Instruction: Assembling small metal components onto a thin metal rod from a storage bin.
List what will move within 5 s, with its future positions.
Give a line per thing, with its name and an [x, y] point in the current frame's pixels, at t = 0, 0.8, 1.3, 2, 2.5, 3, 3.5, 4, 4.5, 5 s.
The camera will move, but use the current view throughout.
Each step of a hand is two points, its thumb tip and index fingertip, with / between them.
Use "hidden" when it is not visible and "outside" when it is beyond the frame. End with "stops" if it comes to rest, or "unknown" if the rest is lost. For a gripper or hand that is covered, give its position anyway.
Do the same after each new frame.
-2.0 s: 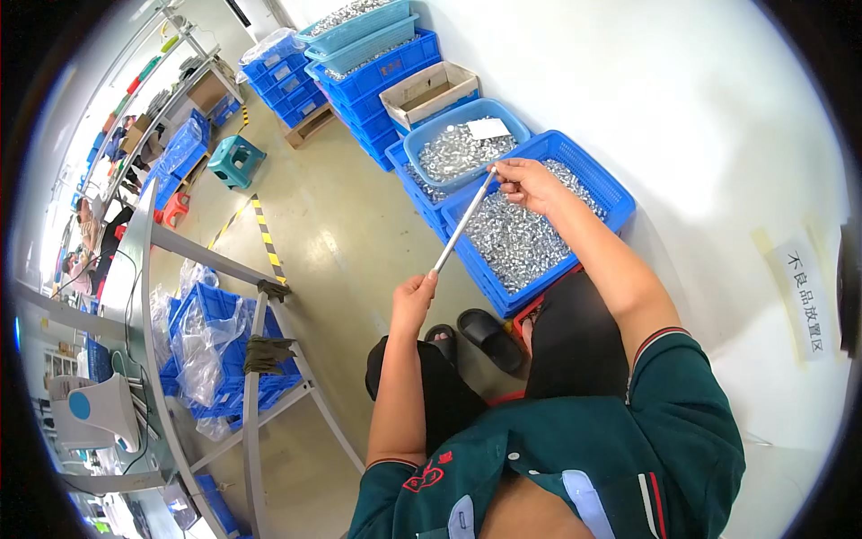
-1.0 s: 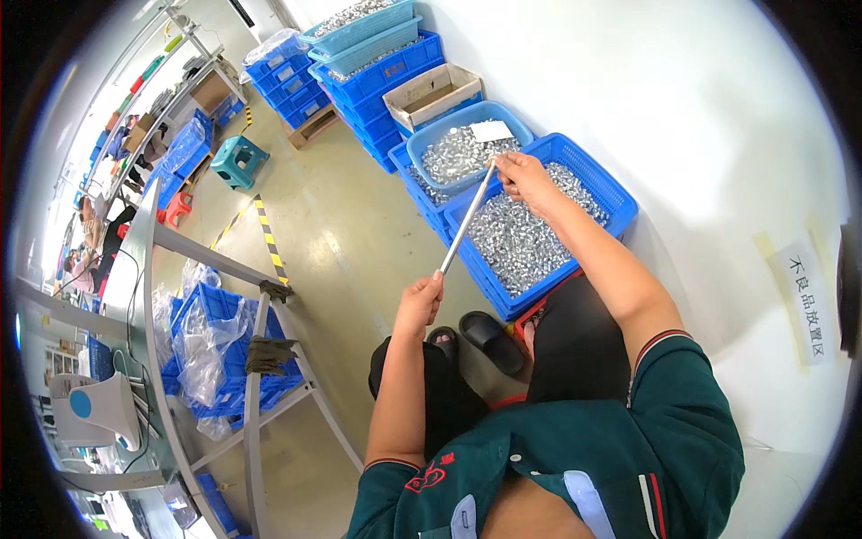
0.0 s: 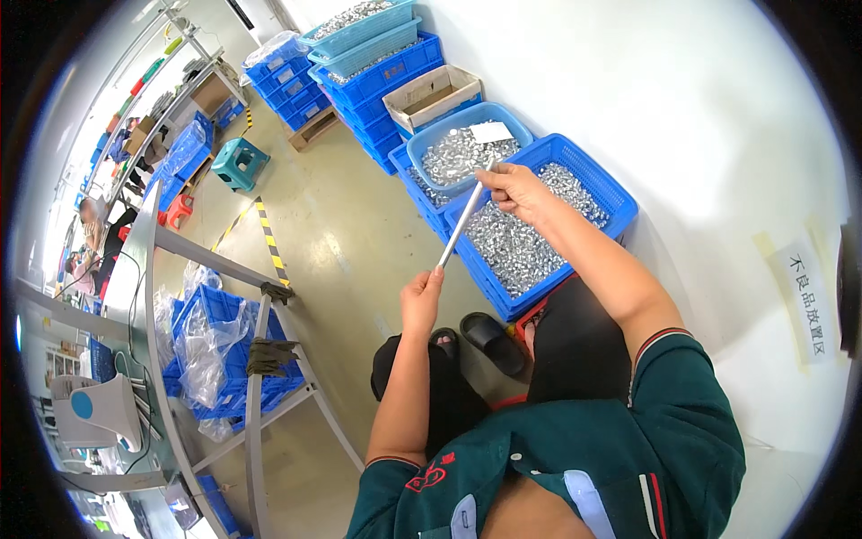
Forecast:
right hand: [483, 172]/[484, 177] [510, 159]/[505, 174] [506, 163]/[496, 171] [504, 162]/[502, 170] [502, 158]/[494, 169] [489, 186]/[478, 180] [508, 154]/[506, 174] [497, 163]/[500, 175] [500, 169]/[503, 171] [501, 175]/[493, 172]

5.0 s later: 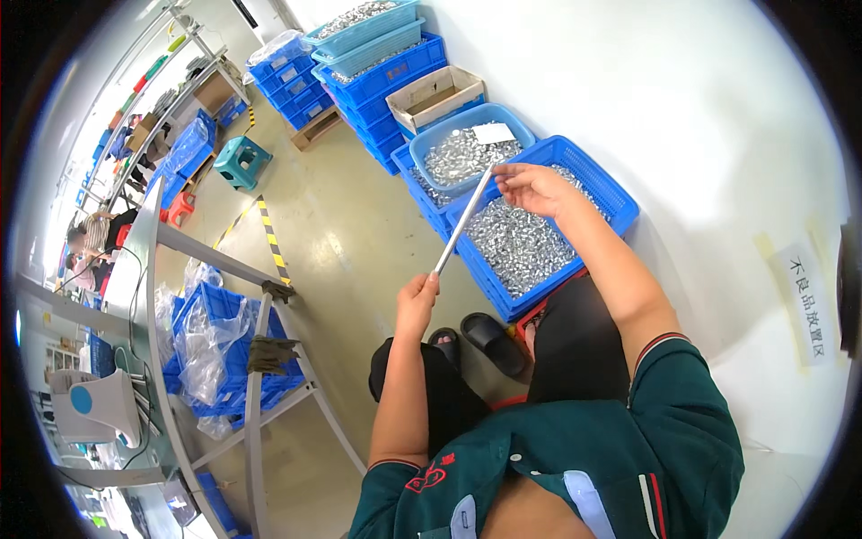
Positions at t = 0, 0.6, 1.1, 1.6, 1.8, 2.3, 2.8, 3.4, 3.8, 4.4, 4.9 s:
thin metal rod: [463, 221] [475, 225] [470, 227] [497, 203] [527, 191] [511, 256] [467, 225] [455, 224] [460, 220] [463, 220] [483, 220]
stack of small silver metal rings: [467, 214] [480, 218] [474, 222] [500, 196] [532, 182] [557, 191] hidden hidden hidden hidden hidden
handful of small silver metal rings: hidden hidden hidden hidden hidden hidden [527, 257] [503, 266] [525, 234] [530, 241] [533, 240]
left hand: [434, 274]/[435, 293] [439, 277]/[438, 299] [437, 277]/[436, 299] [466, 234]/[471, 262] [496, 201]/[503, 234] [478, 279]/[486, 303] [442, 269]/[451, 291] [438, 272]/[444, 288] [443, 265]/[450, 286] [448, 264]/[456, 289] [459, 266]/[462, 290]
right hand: [503, 175]/[495, 172] [516, 151]/[510, 167] [497, 171]/[498, 179] [522, 222]/[512, 216] [521, 240]/[511, 236] [558, 199]/[549, 193] [518, 265]/[522, 248] [504, 270]/[494, 260] [519, 219]/[514, 224] [527, 226]/[518, 229] [529, 223]/[520, 223]

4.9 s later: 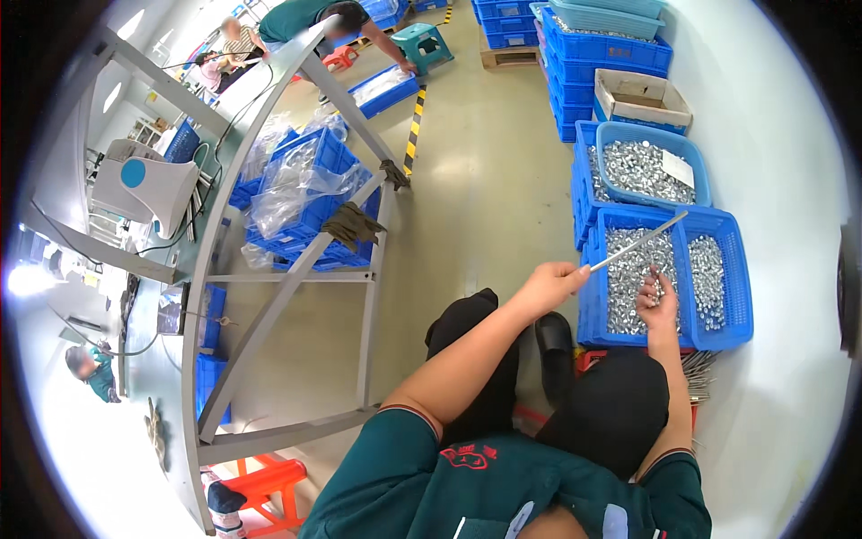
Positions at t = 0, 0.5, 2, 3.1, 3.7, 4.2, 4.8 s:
thin metal rod: [637, 243] [623, 253] [634, 261] [627, 240] [618, 264] [631, 241] [634, 253]
handful of small silver metal rings: [653, 291] [655, 285] [690, 262] [687, 259] [693, 270] [679, 269] [693, 263]
left hand: [590, 268]/[575, 291] [575, 279]/[560, 298] [582, 282]/[562, 298] [568, 270]/[559, 285] [564, 279]/[546, 295] [575, 268]/[559, 287] [569, 277]/[553, 293]
right hand: [660, 274]/[654, 268] [659, 269]/[653, 264] [700, 227]/[689, 230] [692, 225]/[676, 227] [685, 240]/[676, 237] [673, 247]/[662, 240] [700, 225]/[693, 236]

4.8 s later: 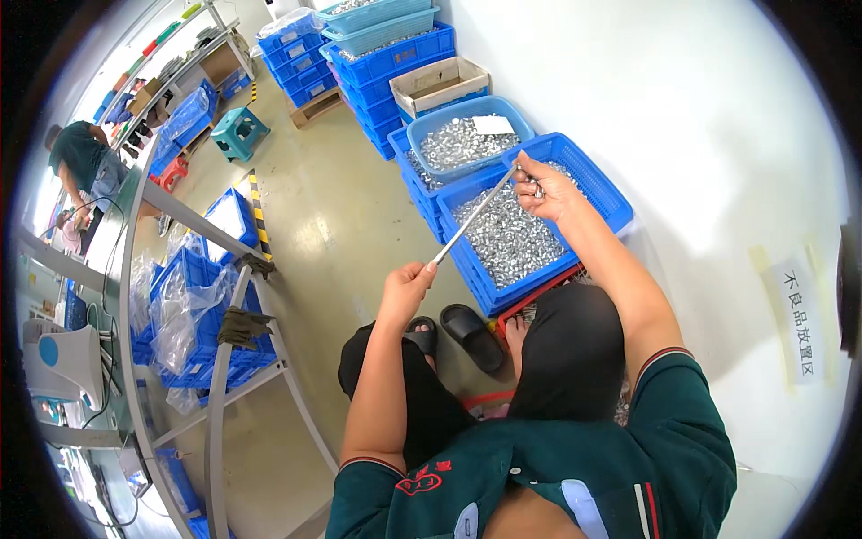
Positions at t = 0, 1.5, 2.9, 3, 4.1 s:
thin metal rod: [477, 212] [476, 208] [472, 187] [473, 187] [480, 208]
left hand: [433, 264]/[428, 285] [436, 261]/[430, 282] [447, 241]/[447, 264] [446, 241]/[446, 264] [440, 261]/[435, 283]
right hand: [522, 154]/[522, 167] [521, 156]/[511, 158] [503, 182]/[498, 192] [508, 180]/[501, 188] [524, 153]/[517, 158]

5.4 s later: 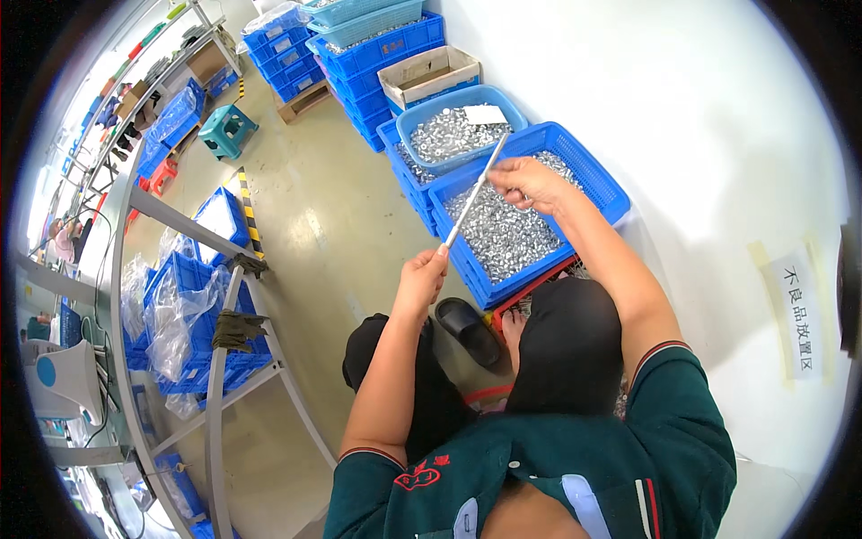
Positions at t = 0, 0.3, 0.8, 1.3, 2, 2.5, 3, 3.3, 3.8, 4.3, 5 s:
handful of small silver metal rings: [524, 197] [528, 186] [536, 176] [525, 199] [525, 182] [536, 174] [532, 175] [512, 202] [532, 175] stops
right hand: [493, 176]/[495, 184] [511, 169]/[504, 177] [524, 144]/[516, 153] [493, 178]/[490, 183] [516, 156]/[509, 167] [525, 147]/[517, 153] [516, 146]/[505, 154] [485, 183]/[479, 191] [517, 153]/[512, 157] [525, 140]/[516, 152] [519, 144]/[508, 154]

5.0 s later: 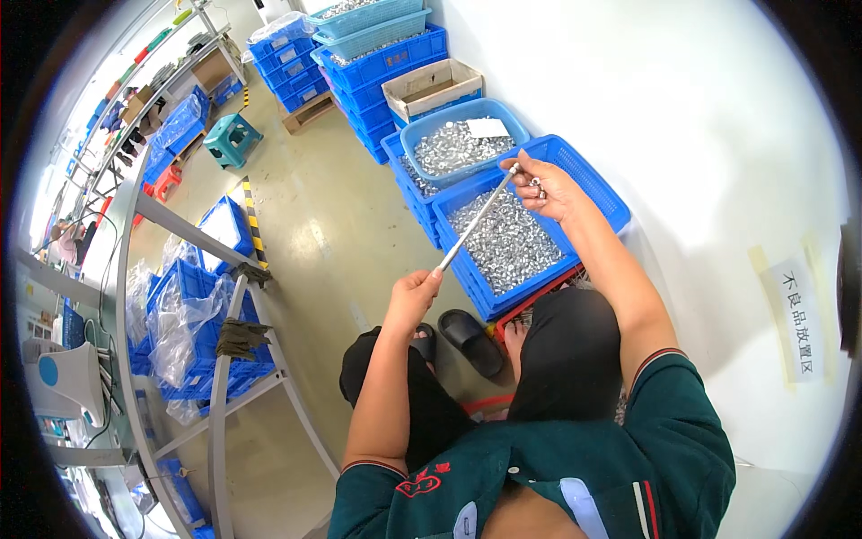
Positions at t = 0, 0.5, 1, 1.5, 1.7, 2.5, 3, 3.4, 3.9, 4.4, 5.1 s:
thin metal rod: [478, 217] [474, 205] [460, 201] [462, 204] [466, 207] [473, 224] [478, 216] [476, 219] [481, 209] [464, 199] [478, 217]
handful of small silver metal rings: [536, 187] [508, 216] [522, 205] [519, 202] [522, 201] [533, 190] [536, 180] [534, 183] [527, 183] [518, 207] [532, 185]
right hand: [519, 158]/[508, 168] [478, 196]/[481, 209] [502, 191]/[497, 193] [507, 185]/[502, 191] [508, 180]/[504, 187] [512, 165]/[508, 171] [524, 155]/[512, 163] [517, 157]/[509, 168] [514, 154]/[501, 167] [502, 186]/[498, 197] [527, 152]/[515, 169]

